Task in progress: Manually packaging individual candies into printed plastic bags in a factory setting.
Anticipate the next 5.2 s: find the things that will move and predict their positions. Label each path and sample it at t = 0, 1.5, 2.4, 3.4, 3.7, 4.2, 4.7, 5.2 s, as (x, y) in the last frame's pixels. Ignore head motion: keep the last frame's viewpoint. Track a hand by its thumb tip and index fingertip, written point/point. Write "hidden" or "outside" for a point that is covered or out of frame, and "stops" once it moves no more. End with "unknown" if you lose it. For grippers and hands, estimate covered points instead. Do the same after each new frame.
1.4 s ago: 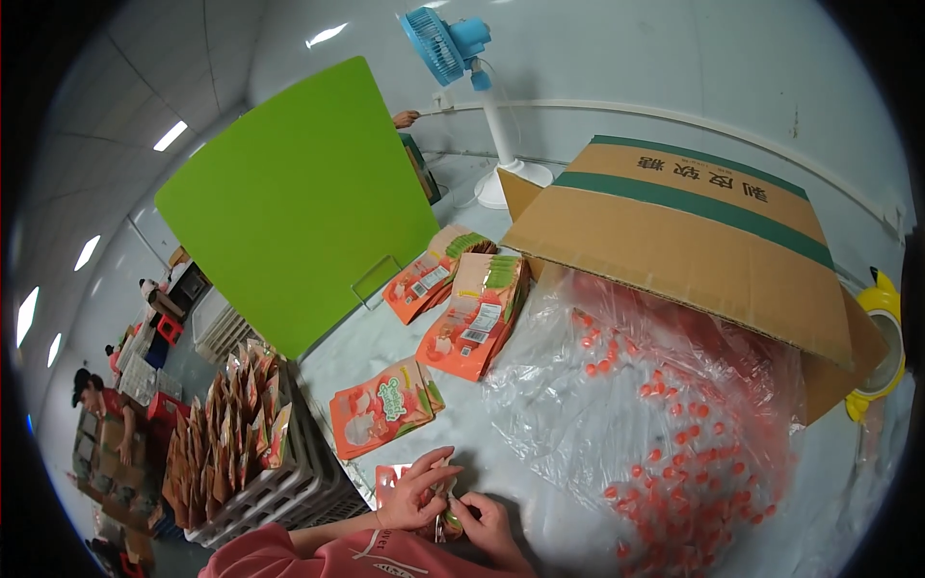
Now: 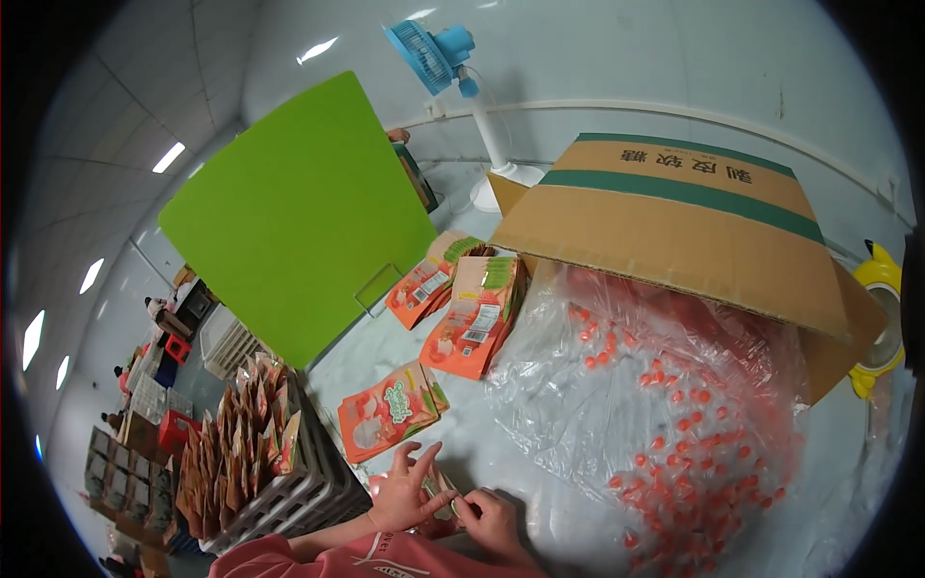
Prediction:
orange printed candy pouch: (419, 499) (403, 481) (419, 465) (459, 476) (451, 491) (438, 498) stops
left hand: (453, 496)/(437, 447) (444, 503)/(457, 471) (466, 509)/(473, 485) (487, 544)/(510, 521) (488, 553)/(512, 536) (487, 546)/(497, 507) (486, 544)/(497, 510) (471, 541)/(481, 509)
right hand: (457, 501)/(464, 505) (465, 500)/(464, 491) (481, 496)/(470, 491) unknown

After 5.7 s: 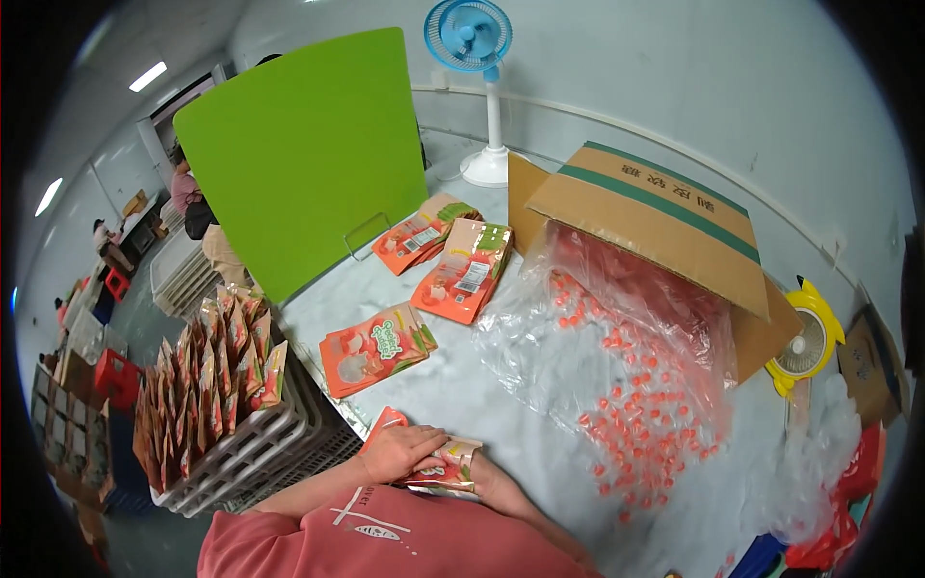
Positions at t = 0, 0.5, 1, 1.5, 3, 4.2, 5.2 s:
orange printed candy pouch: (428, 458) (430, 458) (433, 457) (428, 454) (397, 424) (389, 415) (372, 415)
left hand: (441, 462)/(444, 437) (443, 458)/(446, 431) (437, 454)/(437, 437) (425, 438)/(424, 433) (368, 415)/(370, 411) (365, 410)/(364, 405) (348, 411)/(348, 405)
right hand: (450, 456)/(432, 452) (453, 438)/(436, 438) (453, 437)/(433, 441) (447, 441)/(441, 437) (554, 457)/(573, 430) (531, 446)/(531, 427) (496, 453)/(502, 428)

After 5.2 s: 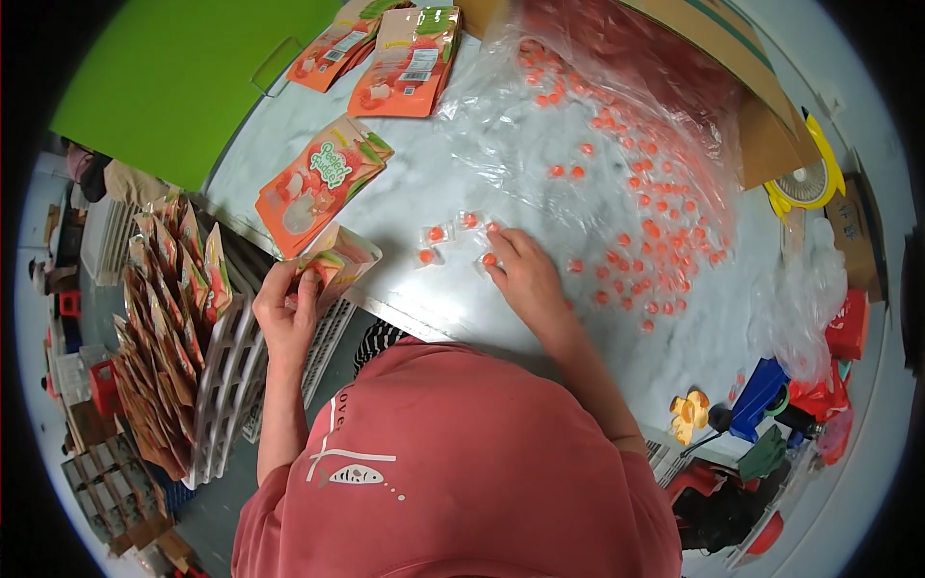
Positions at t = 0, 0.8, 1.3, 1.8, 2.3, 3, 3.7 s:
wrapped red candy: (425, 256) (429, 257) (391, 245) stops
wrapped red candy: (490, 260) (453, 252) (427, 247) stops
wrapped red candy: (493, 228) (447, 225) (417, 224) stops
right hand: (492, 265)/(493, 233) (435, 254)/(438, 218) (494, 272)/(496, 245) (527, 240)/(532, 210) (568, 252)/(561, 233) (553, 285)/(563, 258) (580, 275)/(583, 258)

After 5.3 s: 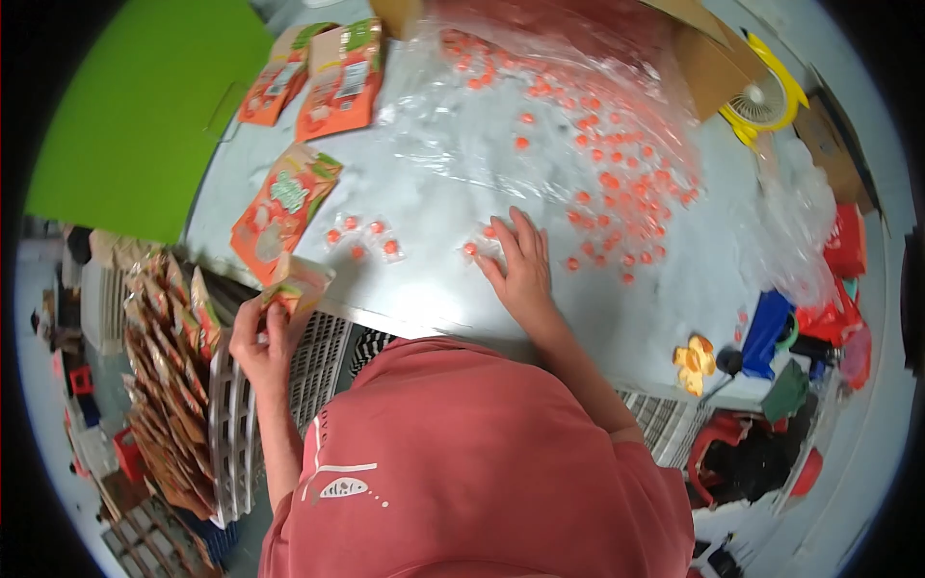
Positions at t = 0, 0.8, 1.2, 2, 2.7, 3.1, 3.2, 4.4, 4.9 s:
orange printed candy pouch: (296, 290) (308, 283) (314, 280) stops
wrapped red candy: hidden hidden (527, 226) (527, 226) (506, 271) (496, 273) stops
left hand: (271, 304)/(271, 298) (281, 297)/(280, 288) (288, 292)/(287, 284) (291, 292)/(288, 285) (291, 290)/(288, 280) stops
right hand: (486, 255)/(497, 223) (543, 223)/(555, 195) (573, 257)/(575, 235) (543, 294)/(545, 272) (515, 299)/(518, 272) (575, 274)/(582, 254) (591, 266)/(598, 247) (588, 280)/(588, 255) (614, 255)/(612, 229)

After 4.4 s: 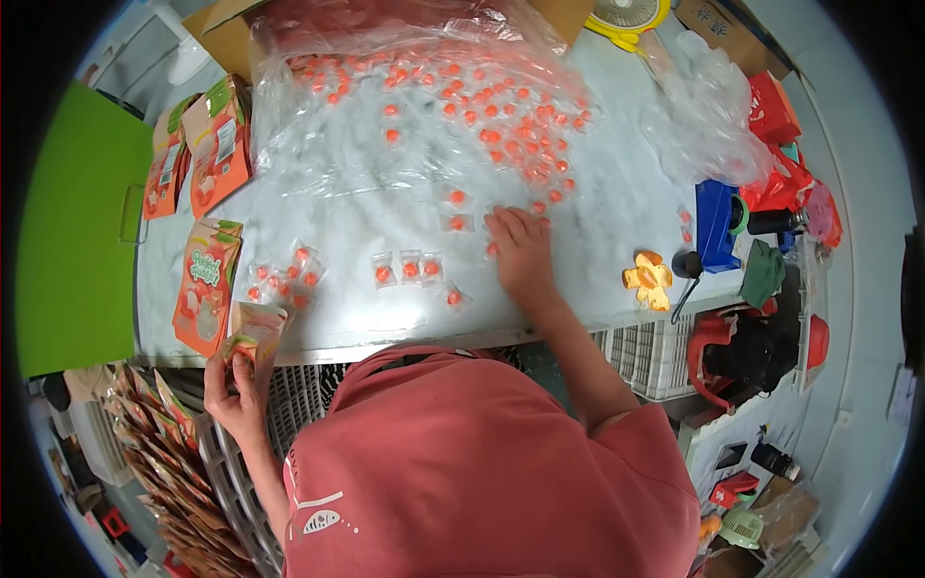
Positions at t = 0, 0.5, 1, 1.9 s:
wrapped red candy: (410, 269) (410, 269) (410, 269) (352, 278)
left hand: (235, 354)/(229, 346) (234, 361)/(228, 351) (235, 361)/(227, 350) (237, 372)/(231, 364)
right hand: (502, 239)/(492, 216) (518, 205)/(506, 181) (496, 238)/(492, 206) (352, 308)/(336, 251)

